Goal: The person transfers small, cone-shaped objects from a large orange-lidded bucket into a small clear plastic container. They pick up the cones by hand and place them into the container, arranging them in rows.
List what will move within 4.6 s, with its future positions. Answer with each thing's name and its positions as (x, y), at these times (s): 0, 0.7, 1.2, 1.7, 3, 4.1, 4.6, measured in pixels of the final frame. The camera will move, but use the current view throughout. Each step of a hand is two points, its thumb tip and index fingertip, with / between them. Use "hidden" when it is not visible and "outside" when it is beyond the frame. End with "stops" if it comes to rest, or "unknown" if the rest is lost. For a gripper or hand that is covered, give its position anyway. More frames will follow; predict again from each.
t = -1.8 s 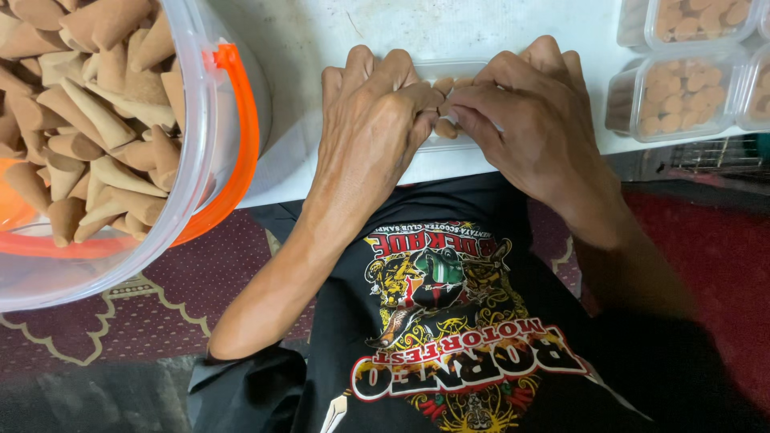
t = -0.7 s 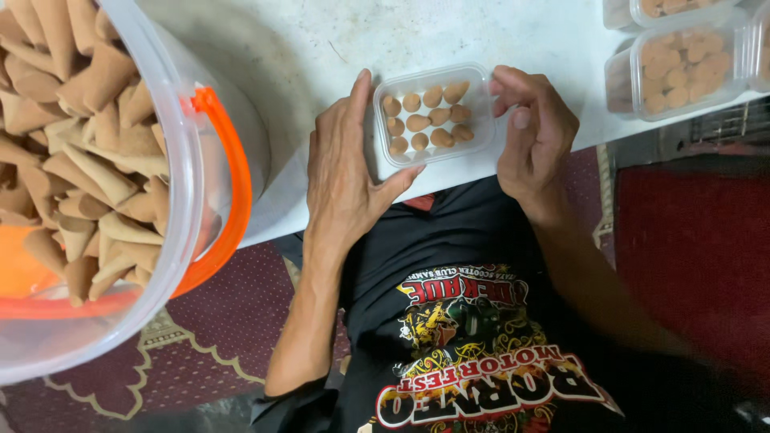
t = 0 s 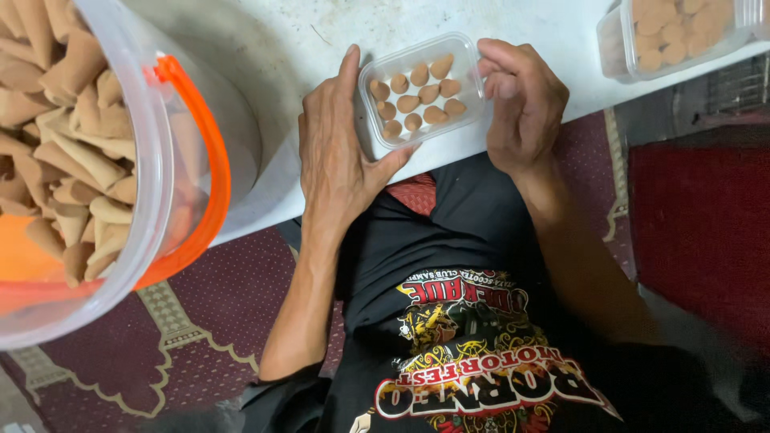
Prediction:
left hand: (415, 146)/(350, 54) (407, 132)/(337, 57) (406, 134)/(348, 66) (420, 138)/(339, 49) (412, 140)/(333, 56) (417, 154)/(322, 54) outside
right hand: (509, 83)/(486, 43) (489, 69)/(463, 42) (493, 73)/(462, 63) (507, 73)/(479, 38) (497, 73)/(473, 48) (547, 45)/(516, 28) (14, 48)/outside

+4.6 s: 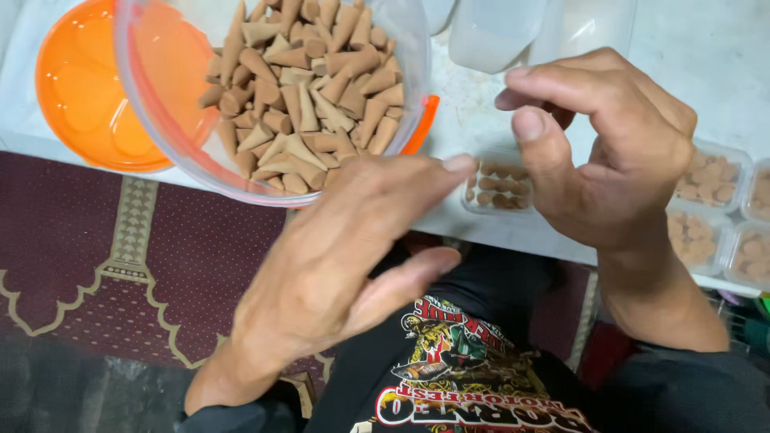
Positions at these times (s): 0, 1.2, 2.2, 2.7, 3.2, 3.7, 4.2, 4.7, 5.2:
small brown cone: hidden (456, 51) (564, 177) (514, 187) (499, 192) (500, 191) (496, 187) hidden hidden
left hand: (452, 258)/(457, 169) (387, 49)/outside (501, 222)/(491, 144) (499, 223)/(498, 151) (496, 223)/(502, 156) (505, 222)/(504, 156) (511, 232)/(503, 150) (439, 204)/(442, 91) (268, 80)/(282, 23)
right hand: (523, 103)/(519, 78) (476, 61)/outside (566, 193)/(580, 177) (512, 197)/(519, 195) (491, 201)/(496, 198) (505, 202)/(499, 196) (513, 187)/(510, 184) (462, 117)/(469, 129) (386, 84)/(388, 92)

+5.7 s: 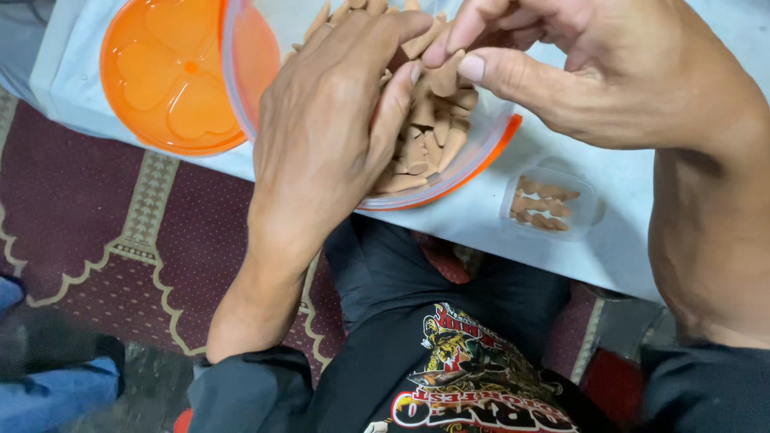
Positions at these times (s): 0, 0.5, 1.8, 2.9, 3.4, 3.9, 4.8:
small brown cone: (445, 76) (618, 135) (542, 174) (543, 173) (550, 170) hidden hidden
left hand: (409, 65)/(423, 31) (595, 142)/(638, 112) (531, 199)/(531, 166) (532, 199)/(529, 164) (551, 202)/(546, 151) (587, 216)/(610, 97) (375, 44)/(383, 29)
right hand: (469, 63)/(453, 50) (614, 151)/(629, 120) (540, 185)/(544, 182) (554, 188)/(538, 176) (592, 174)/(583, 164) (605, 140)/(603, 132) (480, 39)/(462, 37)

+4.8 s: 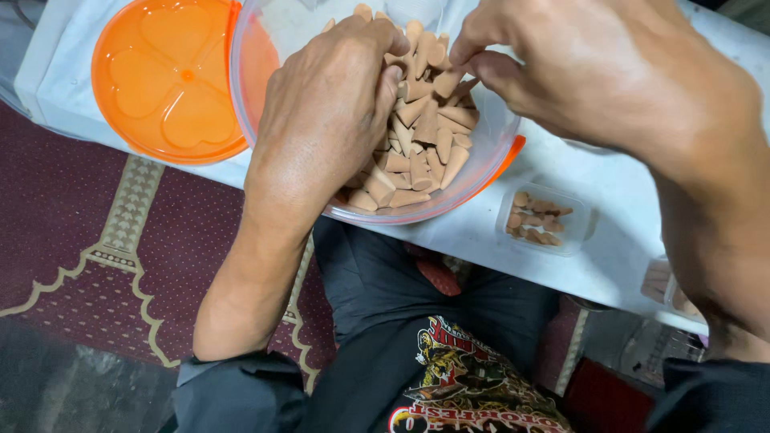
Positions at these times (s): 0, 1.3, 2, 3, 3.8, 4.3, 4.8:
small brown cone: hidden (421, 96) (596, 140) (548, 203) (537, 204) (544, 203) (546, 206)
left hand: (385, 68)/(393, 54) (371, 82)/(383, 58) (585, 146)/(575, 126) (534, 211)/(542, 199) (523, 217)/(534, 199) (528, 216)/(534, 198) (521, 219)/(536, 196)
right hand: (487, 67)/(468, 64) (431, 98)/(401, 84) (594, 147)/(593, 105) (551, 212)/(561, 213) (535, 218)/(544, 213) (542, 217)/(554, 209) (552, 216)/(563, 214)

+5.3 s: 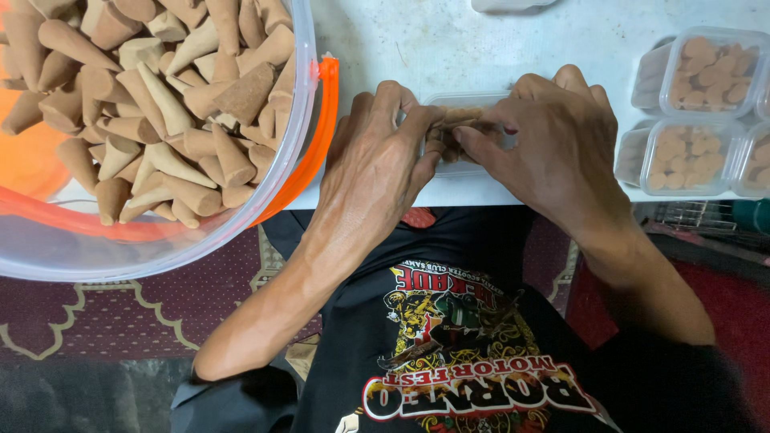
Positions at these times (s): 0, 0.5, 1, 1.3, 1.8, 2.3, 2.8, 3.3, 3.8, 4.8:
small brown cone: hidden hidden hidden hidden hidden hidden hidden hidden (103, 124) (385, 42)
left hand: (428, 148)/(434, 119) (430, 150)/(432, 118) (427, 150)/(421, 131) (428, 149)/(429, 124) (425, 152)/(425, 132) (422, 150)/(425, 126) (426, 151)/(432, 118) (468, 220)/(486, 142) outside (98, 88)/(116, 53)
right hand: (458, 129)/(482, 131) (486, 130)/(492, 120) (463, 120)/(476, 115) (459, 119)/(467, 114) (450, 125)/(455, 117) (463, 110)/(458, 114) (457, 123)/(462, 116) (501, 104)/(506, 129) (134, 112)/(153, 124) (411, 64)/outside

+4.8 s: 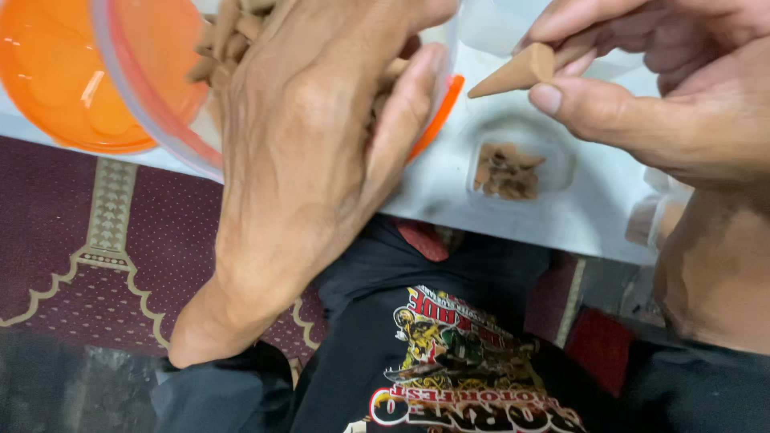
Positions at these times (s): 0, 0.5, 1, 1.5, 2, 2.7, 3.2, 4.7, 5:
small brown cone: (517, 72) (578, 161) (551, 157) (541, 159) (536, 155) (540, 158) (534, 157) stops
left hand: (424, 41)/(436, 27) (536, 149)/(556, 129) (518, 148)/(526, 125) (509, 151)/(523, 128) (514, 150)/(523, 129) (504, 151)/(521, 130) (507, 152)/(519, 130) (511, 148)/(521, 128) (513, 149)/(519, 129)
right hand: (533, 89)/(545, 39) (574, 163)/(587, 151) (550, 162)/(555, 148) (538, 164)/(541, 158) (528, 163)/(541, 164) (544, 159)/(551, 152) (536, 159)/(542, 158) (530, 165)/(535, 158) (531, 160)/(532, 161)

